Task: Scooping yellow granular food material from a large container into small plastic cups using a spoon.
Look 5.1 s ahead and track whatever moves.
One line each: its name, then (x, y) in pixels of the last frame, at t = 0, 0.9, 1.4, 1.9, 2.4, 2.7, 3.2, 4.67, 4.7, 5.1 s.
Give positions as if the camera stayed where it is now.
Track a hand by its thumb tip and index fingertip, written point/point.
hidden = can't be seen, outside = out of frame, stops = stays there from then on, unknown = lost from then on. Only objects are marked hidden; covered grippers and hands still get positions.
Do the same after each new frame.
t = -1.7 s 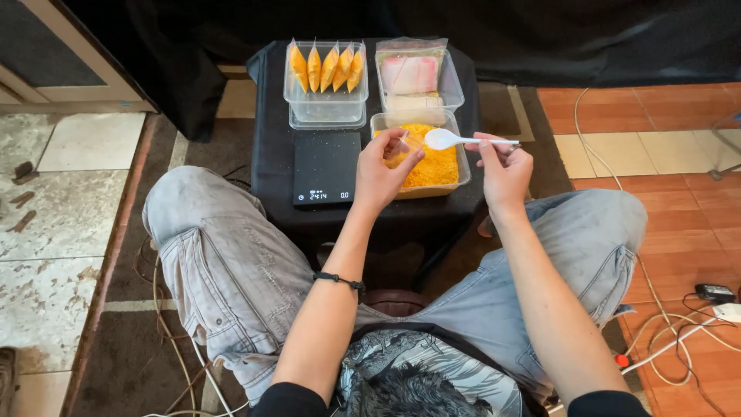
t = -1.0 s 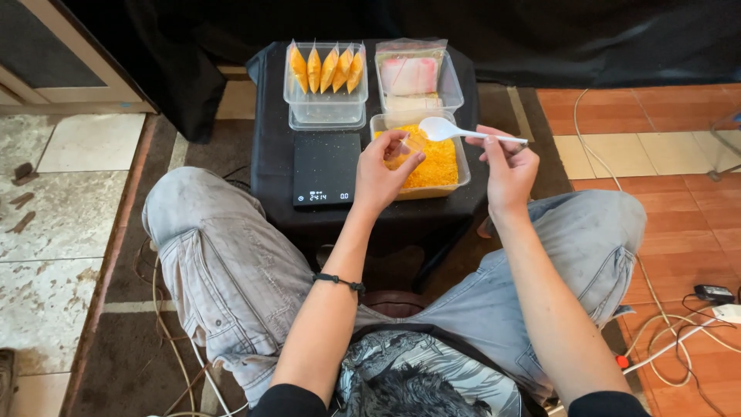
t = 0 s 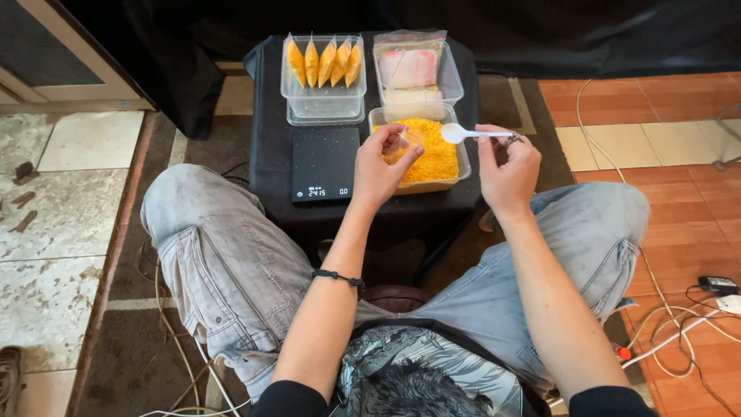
white plastic spoon: (472, 134) (466, 138) (468, 135) (469, 124) (457, 143) (468, 134) (468, 127) (460, 139) stops
right hand: (485, 138)/(475, 131) (487, 135)/(475, 129) (492, 133)/(481, 124) (489, 129)/(481, 115) (470, 142)/(461, 133) (490, 134)/(480, 123) (488, 131)/(480, 119) (476, 141)/(469, 131) stops

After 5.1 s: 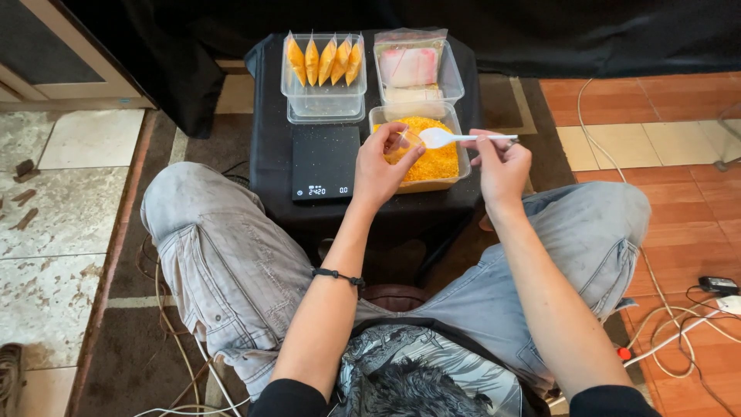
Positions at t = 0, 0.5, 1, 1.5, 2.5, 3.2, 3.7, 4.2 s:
white plastic spoon: (460, 138) (466, 124) (451, 143) (466, 129) (452, 145) (471, 132) (467, 144) (452, 152)
right hand: (479, 139)/(471, 128) (483, 129)/(476, 114) (459, 145)/(454, 136) (490, 133)/(479, 120) (464, 150)/(460, 143) (490, 139)/(481, 126) (481, 153)/(474, 140) (463, 158)/(460, 149)

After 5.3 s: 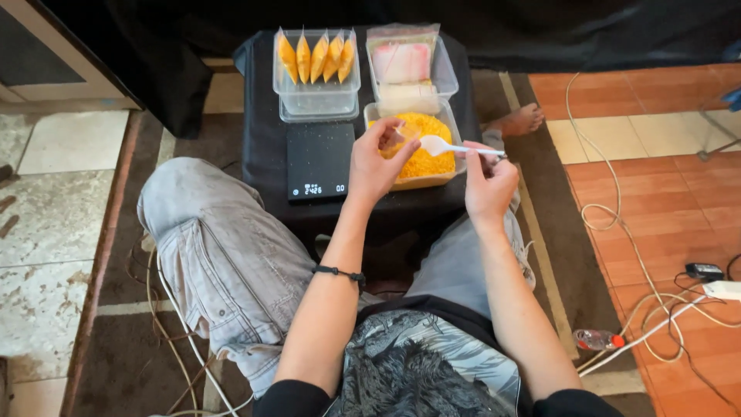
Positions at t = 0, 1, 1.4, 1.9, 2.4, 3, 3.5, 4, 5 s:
white plastic spoon: (456, 148) (462, 137) (447, 148) (465, 131) (469, 143) (469, 138) (466, 146) (464, 146) (471, 155)
right hand: (468, 151)/(464, 143) (474, 143)/(473, 139) (458, 151)/(451, 153) (482, 139)/(476, 126) (482, 150)/(476, 140) (486, 143)/(479, 135) (484, 153)/(478, 142) (481, 151)/(474, 141) (488, 151)/(479, 149)

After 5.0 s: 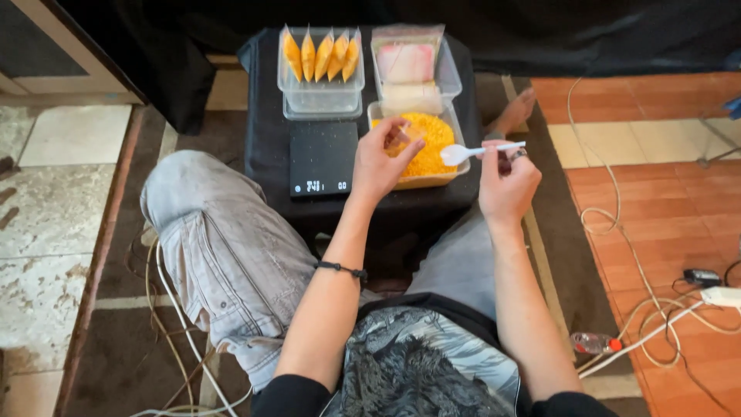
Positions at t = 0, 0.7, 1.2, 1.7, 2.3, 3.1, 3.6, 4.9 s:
white plastic spoon: (476, 152) (478, 134) (466, 145) (480, 138) (462, 143) (463, 135) (459, 147) (450, 144)
right hand: (492, 148)/(484, 146) (499, 136)/(490, 128) (482, 146)/(473, 139) (500, 140)/(491, 135) (476, 147)/(470, 139) (477, 142)/(471, 132) (472, 150)/(470, 145) (455, 144)/(455, 152)

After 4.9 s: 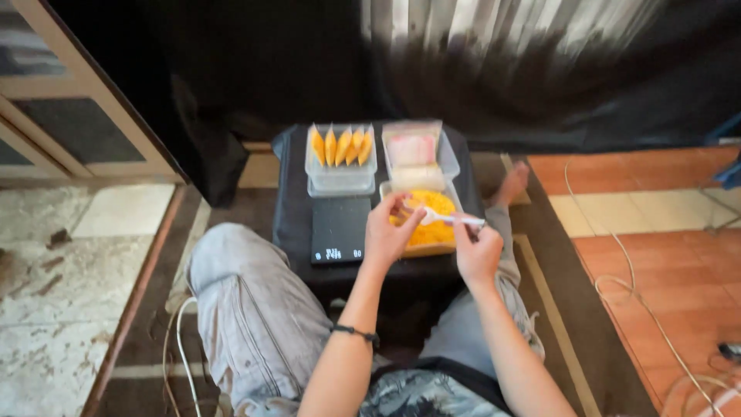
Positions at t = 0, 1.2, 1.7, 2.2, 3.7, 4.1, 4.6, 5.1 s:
white plastic spoon: (448, 219) (453, 217) (459, 219) (457, 218) (469, 204) (469, 207) (456, 215) (454, 210)
right hand: (452, 219)/(453, 225) (462, 220)/(460, 221) (469, 223)/(465, 218) (472, 222)/(466, 213) (488, 211)/(482, 200) (481, 215)/(475, 204) (465, 220)/(460, 212) (469, 219)/(465, 208)

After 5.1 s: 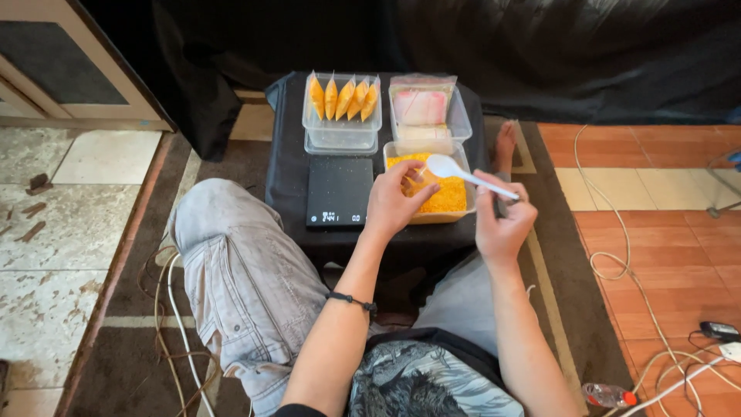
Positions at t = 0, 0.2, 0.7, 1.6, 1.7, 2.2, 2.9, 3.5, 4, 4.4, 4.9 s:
white plastic spoon: (467, 176) (479, 178) (472, 185) (464, 188) (463, 186) (480, 175) (462, 186) (485, 174) (470, 185) (462, 186) (466, 178)
small clear plastic bag: (423, 177) (424, 177) (422, 176) (422, 157) (418, 164) (422, 173) (421, 172) (424, 176) (420, 171) (418, 172) (424, 178)
left hand: (436, 187)/(421, 167) (435, 185)/(422, 167) (436, 186)/(421, 166) (439, 162)/(419, 141) (433, 169)/(414, 150) (438, 182)/(419, 161) (436, 181)/(418, 162) (438, 187)/(422, 165) (435, 178)/(416, 160) (435, 181)/(415, 161) (438, 187)/(422, 166)
right hand: (482, 188)/(479, 175) (492, 187)/(487, 175) (485, 192)/(480, 181) (474, 195)/(469, 187) (475, 193)/(469, 186) (494, 184)/(489, 171) (469, 193)/(462, 186) (498, 182)/(493, 168) (482, 191)/(476, 181) (472, 191)/(463, 186) (481, 188)/(477, 175)

